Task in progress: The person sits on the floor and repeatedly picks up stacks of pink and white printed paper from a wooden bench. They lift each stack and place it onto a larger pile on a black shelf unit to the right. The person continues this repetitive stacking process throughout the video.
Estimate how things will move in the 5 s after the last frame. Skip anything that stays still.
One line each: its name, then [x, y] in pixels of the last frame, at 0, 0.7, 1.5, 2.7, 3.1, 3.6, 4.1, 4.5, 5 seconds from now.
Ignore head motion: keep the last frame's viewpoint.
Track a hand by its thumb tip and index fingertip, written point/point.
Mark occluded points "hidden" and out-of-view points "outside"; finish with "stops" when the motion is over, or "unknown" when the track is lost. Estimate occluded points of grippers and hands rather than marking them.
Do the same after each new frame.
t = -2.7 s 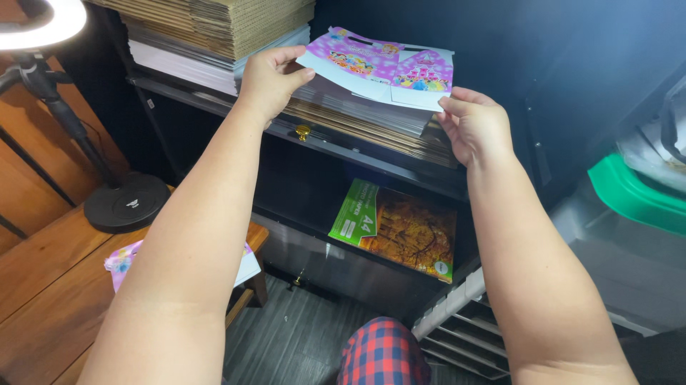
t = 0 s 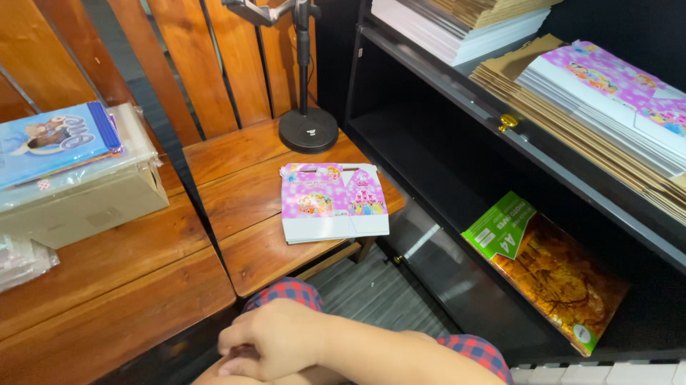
pink princess-print flat box: [333, 201] [333, 201] [333, 201] [339, 199] [337, 198] [336, 197] [373, 161] [516, 117] outside
left hand: [237, 361]/[214, 368] [224, 360]/[219, 359] [348, 246]/[348, 238] [302, 220]/[292, 210] [300, 222]/[292, 209] [294, 221]/[289, 206] [301, 195]/[293, 167] [401, 170]/[394, 119] [563, 129]/[562, 85]
right hand: [230, 371]/[231, 359] [224, 370]/[245, 355] [368, 208]/[369, 203] [391, 215]/[395, 210] [390, 215]/[394, 204] [388, 216]/[392, 202] [439, 191]/[446, 172] [611, 166]/[625, 140] outside

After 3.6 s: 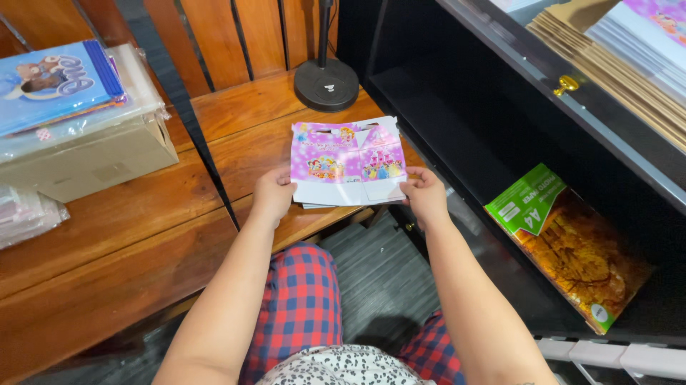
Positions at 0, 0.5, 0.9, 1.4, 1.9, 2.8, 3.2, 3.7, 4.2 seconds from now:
pink princess-print flat box: [348, 163] [390, 127] [560, 80] outside outside outside outside outside outside
left hand: [302, 185]/[297, 169] [312, 160]/[304, 128] [429, 138]/[424, 77] [632, 97]/[636, 42] [670, 10]/outside [643, 16]/[640, 4] [653, 34]/[634, 15] [651, 37]/[629, 16] [575, 67]/[582, 42]
right hand: [401, 184]/[406, 170] [463, 162]/[473, 141] [677, 145]/outside outside outside outside outside outside outside

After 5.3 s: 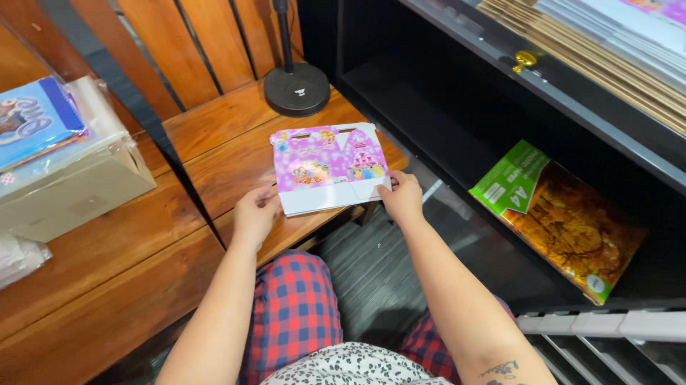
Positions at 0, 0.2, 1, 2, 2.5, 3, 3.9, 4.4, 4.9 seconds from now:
pink princess-print flat box: [330, 168] [327, 169] [325, 167] [321, 160] [320, 144] [390, 81] outside outside [651, 8]
left hand: [281, 199]/[272, 189] [287, 198]/[279, 191] [280, 191]/[274, 186] [274, 192]/[266, 178] [262, 176]/[253, 156] [302, 118]/[290, 86] outside outside outside
right hand: [379, 188]/[388, 175] [373, 190]/[384, 176] [366, 195]/[378, 181] [376, 182]/[383, 169] [386, 171]/[389, 156] [494, 128]/[502, 101] outside outside outside

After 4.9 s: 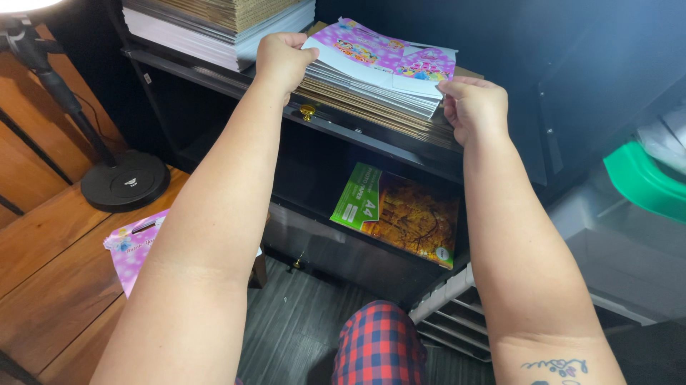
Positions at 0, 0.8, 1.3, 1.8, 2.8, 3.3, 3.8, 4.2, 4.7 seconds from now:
pink princess-print flat box: [133, 246] [133, 246] [133, 246] [133, 246] [179, 250] [162, 255] [155, 257] stops
left hand: [317, 51]/[306, 37] [316, 58]/[308, 47] [287, 72]/[282, 52] [133, 256]/[121, 245] [145, 293]/[131, 285] [113, 298]/[102, 295] [102, 301]/[91, 299] stops
right hand: [439, 82]/[448, 80] [438, 88]/[442, 88] [463, 65]/[485, 55] [343, 145]/[347, 141] [242, 255]/[250, 238] [224, 260]/[234, 244] [227, 261]/[230, 245] stops

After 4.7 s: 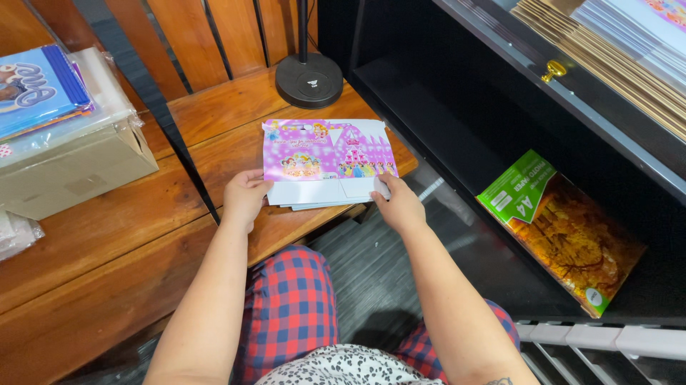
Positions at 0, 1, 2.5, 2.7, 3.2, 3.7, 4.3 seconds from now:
pink princess-print flat box: [320, 161] [336, 145] outside outside outside outside outside
left hand: [273, 181]/[262, 172] [278, 166]/[269, 151] outside outside outside outside [624, 7]/outside
right hand: [374, 194]/[380, 178] [398, 175]/[401, 165] outside outside outside outside outside

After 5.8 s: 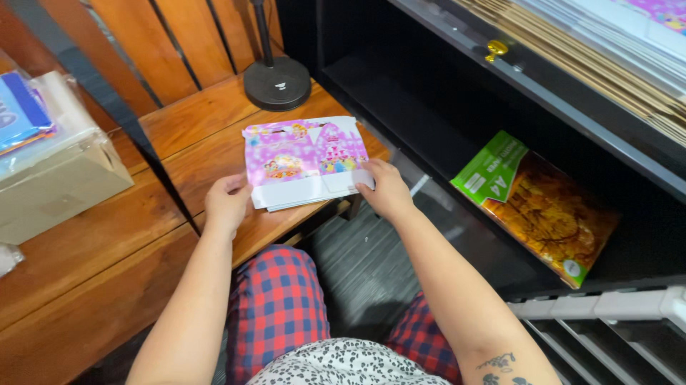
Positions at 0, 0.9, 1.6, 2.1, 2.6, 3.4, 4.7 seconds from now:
pink princess-print flat box: [307, 163] [301, 158] [301, 158] [300, 158] [300, 156] [296, 134] outside
left hand: [254, 186]/[243, 178] [261, 187]/[253, 178] [261, 187]/[253, 178] [260, 187]/[252, 177] [257, 186]/[251, 175] [243, 172]/[237, 156] outside
right hand: [358, 185]/[363, 165] [348, 185]/[359, 170] [348, 186]/[359, 171] [347, 185]/[359, 172] [347, 185]/[358, 171] [370, 161]/[372, 155] outside

